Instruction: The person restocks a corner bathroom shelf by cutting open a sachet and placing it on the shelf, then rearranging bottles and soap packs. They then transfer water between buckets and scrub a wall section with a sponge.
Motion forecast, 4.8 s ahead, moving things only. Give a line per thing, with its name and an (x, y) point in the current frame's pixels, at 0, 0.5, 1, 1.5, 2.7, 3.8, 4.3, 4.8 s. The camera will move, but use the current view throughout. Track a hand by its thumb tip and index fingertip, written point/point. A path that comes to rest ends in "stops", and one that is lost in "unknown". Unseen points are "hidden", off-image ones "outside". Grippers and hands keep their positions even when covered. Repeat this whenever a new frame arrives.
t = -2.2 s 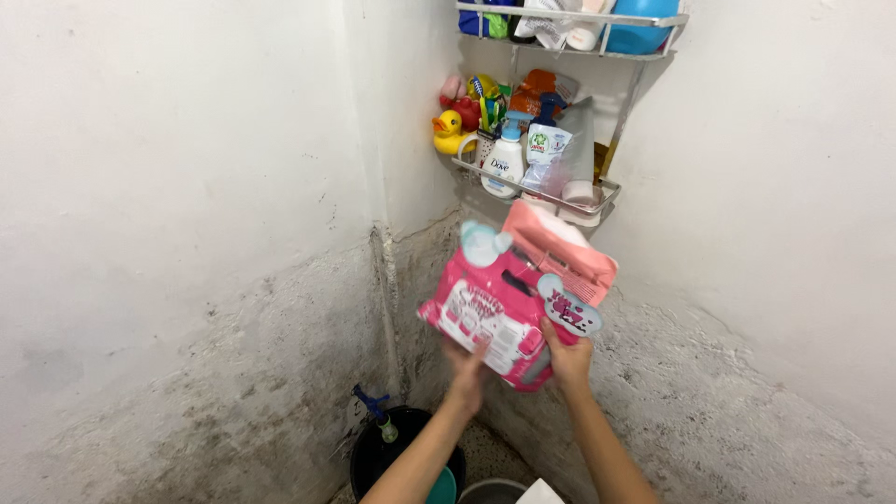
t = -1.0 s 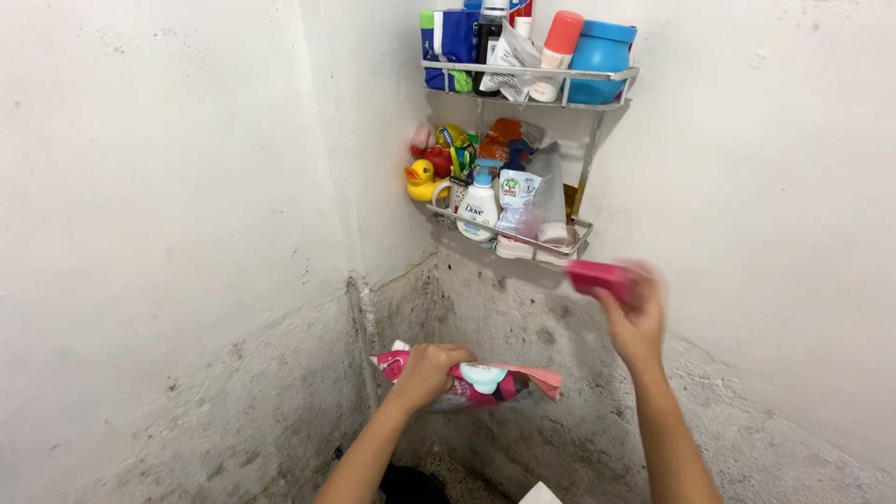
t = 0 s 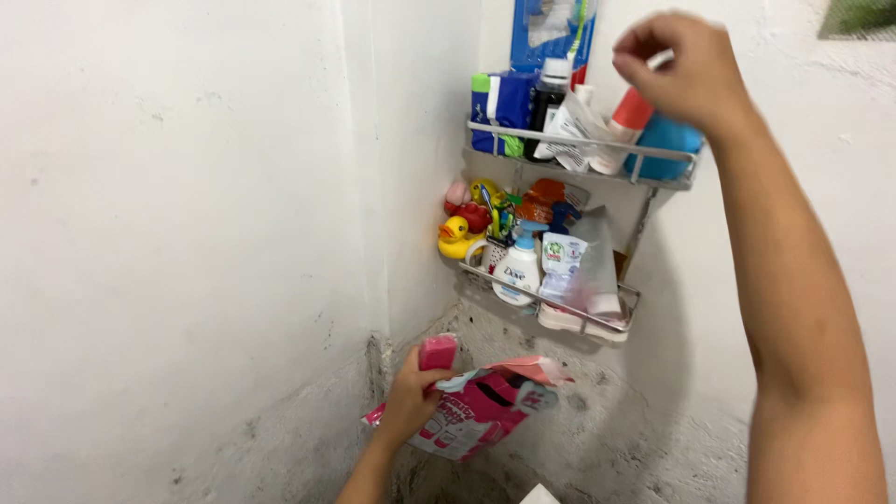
pink Beauty White Soap pouches: (476, 409) (445, 388) (447, 389) (455, 394) (426, 279) (707, 12) (719, 46) (687, 61)
small pink wrapped soap bar: (438, 353) (408, 340) (411, 343) (418, 347) (323, 252) hidden hidden hidden
clear plastic spout pouch: hidden hidden hidden (684, 56) (718, 167) (784, 128) (758, 141) (743, 164)
left hand: (436, 388)/(451, 370) (405, 378)/(420, 358) (407, 382)/(424, 362) (417, 384)/(432, 363) (366, 273)/(356, 270) outside outside (621, 41)/outside
right hand: (622, 73)/(623, 62) (618, 144)/(622, 134) (629, 106)/(637, 92) (706, 43)/(716, 43) (695, 116)/(693, 117) (749, 47)/outside (752, 79)/(826, 29) (706, 110)/(752, 86)

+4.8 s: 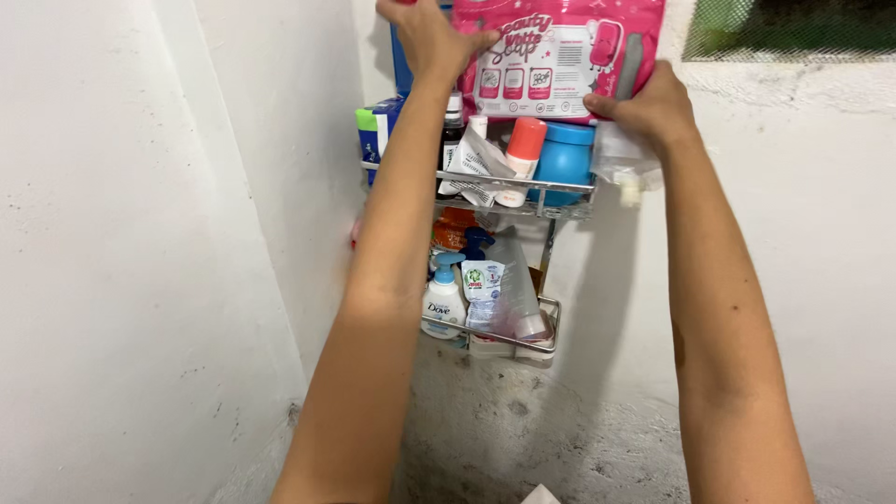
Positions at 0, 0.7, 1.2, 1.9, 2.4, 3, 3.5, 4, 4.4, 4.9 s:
pink Beauty White Soap pouches: (560, 53) (552, 54) (530, 63) (524, 63) (516, 76) (482, 80) stops
small pink wrapped soap bar: hidden (406, 8) (371, 19) (376, 8) (362, 50) (382, 222) (412, 265) (439, 295) (449, 299) (480, 303)
clear plastic spout pouch: (626, 158) (628, 160) (633, 154) (635, 169) (592, 257) (516, 305) (521, 308) (510, 318) (525, 299) (564, 303)
white Ariel detergent sachet: (483, 288) (483, 288) (483, 288) (483, 288) (483, 288) (483, 288) (483, 288) (471, 298) (480, 291) (512, 278)
left hand: (492, 33)/outside (466, 70)/(437, 4) (423, 48)/(413, 38) (449, 70)/(412, 32) (403, 71)/(408, 62) (391, 230)/(357, 189) (423, 265)/(413, 238) (453, 300)/(434, 273) (459, 300)/(436, 268) (487, 304)/(469, 276)
right hand: (585, 106)/(624, 77) (594, 103)/(645, 82) (608, 86)/(639, 77) (606, 117)/(630, 107) (537, 195)/(548, 192) (486, 289)/(487, 265) (488, 285)/(485, 259) (474, 288)/(466, 264) (488, 259)/(492, 252) (532, 242)/(536, 238)

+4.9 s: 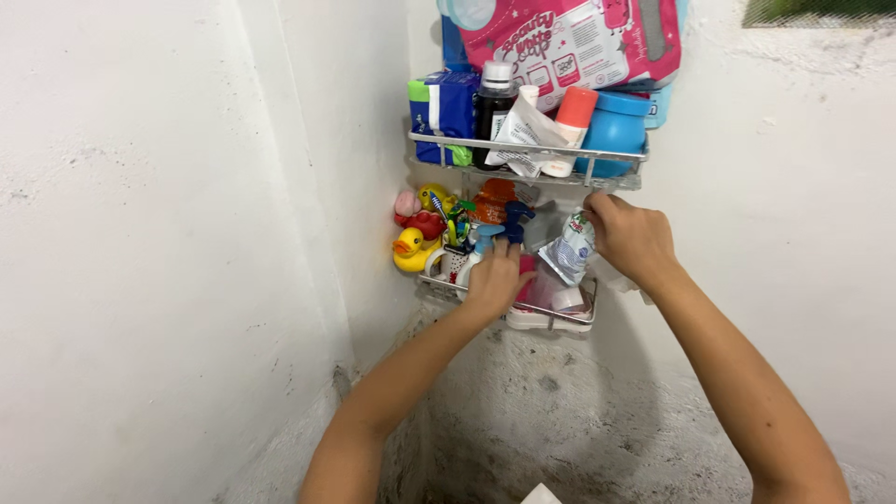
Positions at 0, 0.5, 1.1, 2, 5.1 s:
pink Beauty White Soap pouches: (567, 45) (567, 45) (567, 45) (567, 45) (620, 34)
clear plastic spout pouch: (616, 276) (579, 257) (447, 151) outside hidden
white Ariel detergent sachet: (570, 246) (544, 213) (384, 115) (392, 10) (501, 11)
left hand: (532, 275)/(514, 248) (557, 266)/(549, 224) (415, 159)/(414, 150) (412, 37)/(415, 34) (503, 29)/(488, 27)
right hand: (586, 214)/(591, 210) (541, 182)/(548, 173) (460, 160)/(460, 118) (450, 19)/outside outside

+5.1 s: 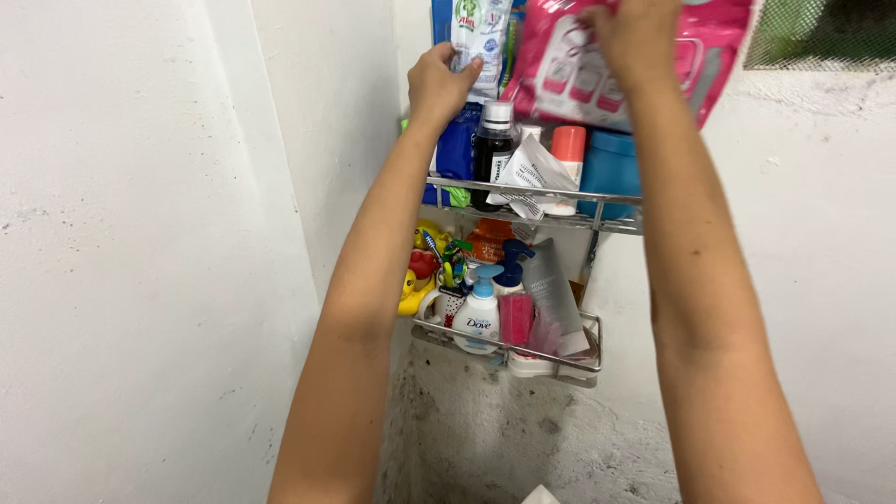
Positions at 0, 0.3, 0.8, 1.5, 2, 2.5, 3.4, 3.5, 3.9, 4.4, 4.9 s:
pink Beauty White Soap pouches: (609, 67) (596, 63) (584, 62) (586, 99) (586, 99) (591, 86) (597, 71) (598, 74) (600, 75) (611, 62) (619, 41)
white Ariel detergent sachet: (479, 45) (453, 41) (448, 68) (457, 78) (476, 99) stops
gray squeeze tube: (554, 295) (554, 295) (554, 295) (554, 295) (554, 295) (554, 295) (539, 263) (539, 261) (563, 265) (489, 242) (445, 11)
left hand: (480, 61)/(464, 58) (466, 54)/(441, 53) (455, 86)/(433, 91) (440, 100)/(441, 93) (414, 153)/(383, 114) (466, 142)/(456, 110) (577, 302)/(544, 291) (571, 303)/(549, 291) (576, 289)/(557, 290) (482, 263)/(469, 250) outside
right hand: (582, 23)/outside (530, 50)/outside (546, 81)/(549, 42) (524, 183)/(514, 154) (540, 234)/(540, 215) unknown

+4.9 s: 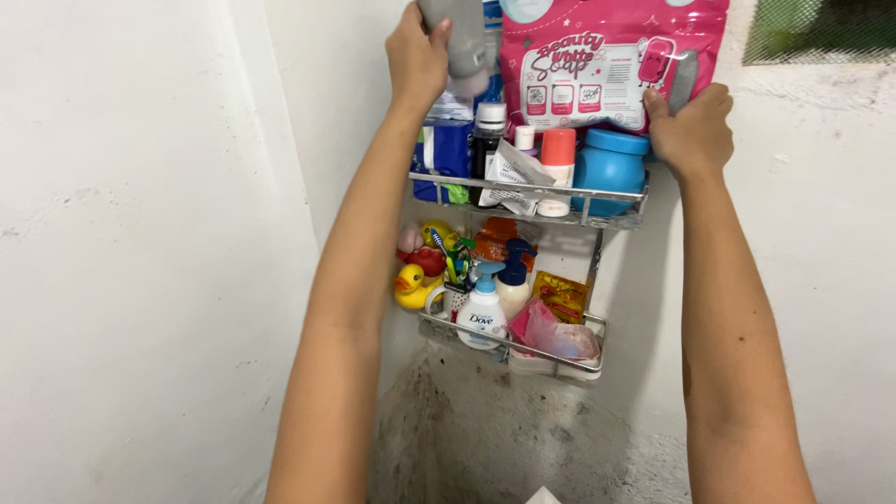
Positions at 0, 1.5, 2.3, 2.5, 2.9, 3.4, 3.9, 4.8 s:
pink Beauty White Soap pouches: (609, 59) (606, 91) (600, 89) (600, 89) (600, 89) (600, 89) (600, 89) hidden
white Ariel detergent sachet: (451, 104) (451, 70) (476, 69) (467, 71) (455, 75) (469, 78) (466, 80) hidden
gray squeeze tube: (461, 36) (488, 77) (518, 85) (496, 77) (499, 74) (507, 97) (510, 93) hidden
left hand: (446, 21)/(433, 13) (465, 88)/(433, 46) (494, 109)/(487, 85) (496, 100)/(477, 95) (494, 128)/(461, 63) (476, 100)/(452, 69) (445, 80)/(443, 57) (383, 498)/(388, 499)
right hand: (647, 97)/(703, 98) (651, 105)/(709, 111) (560, 49)/(575, 38) (516, 57)/(527, 47) (513, 102)/(526, 66) (519, 94)/(517, 68) (560, 105)/(556, 80) outside

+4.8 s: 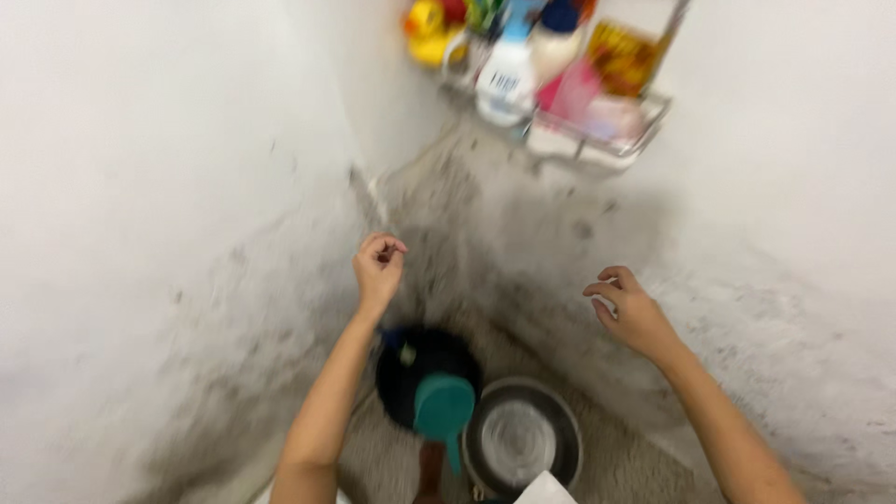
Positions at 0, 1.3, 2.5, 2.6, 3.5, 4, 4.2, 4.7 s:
teal plastic water dipper: (444, 406) (444, 406) (429, 360) (439, 362) (558, 438) (575, 447) (571, 437) (459, 357)
left hand: (396, 249)/(400, 250) (405, 417)/(408, 415) (407, 430)/(409, 423) (410, 425)/(412, 419) (449, 416)/(451, 412) (451, 414)/(452, 409) (444, 413)/(446, 408) (412, 414)/(413, 408)
right hand: (595, 305)/(588, 295) (449, 387)/(458, 387) (456, 393)/(463, 381) (464, 403)/(467, 392) (543, 472)/(553, 476) (555, 482)/(571, 476) (553, 478)/(569, 467) (488, 399)/(486, 377)

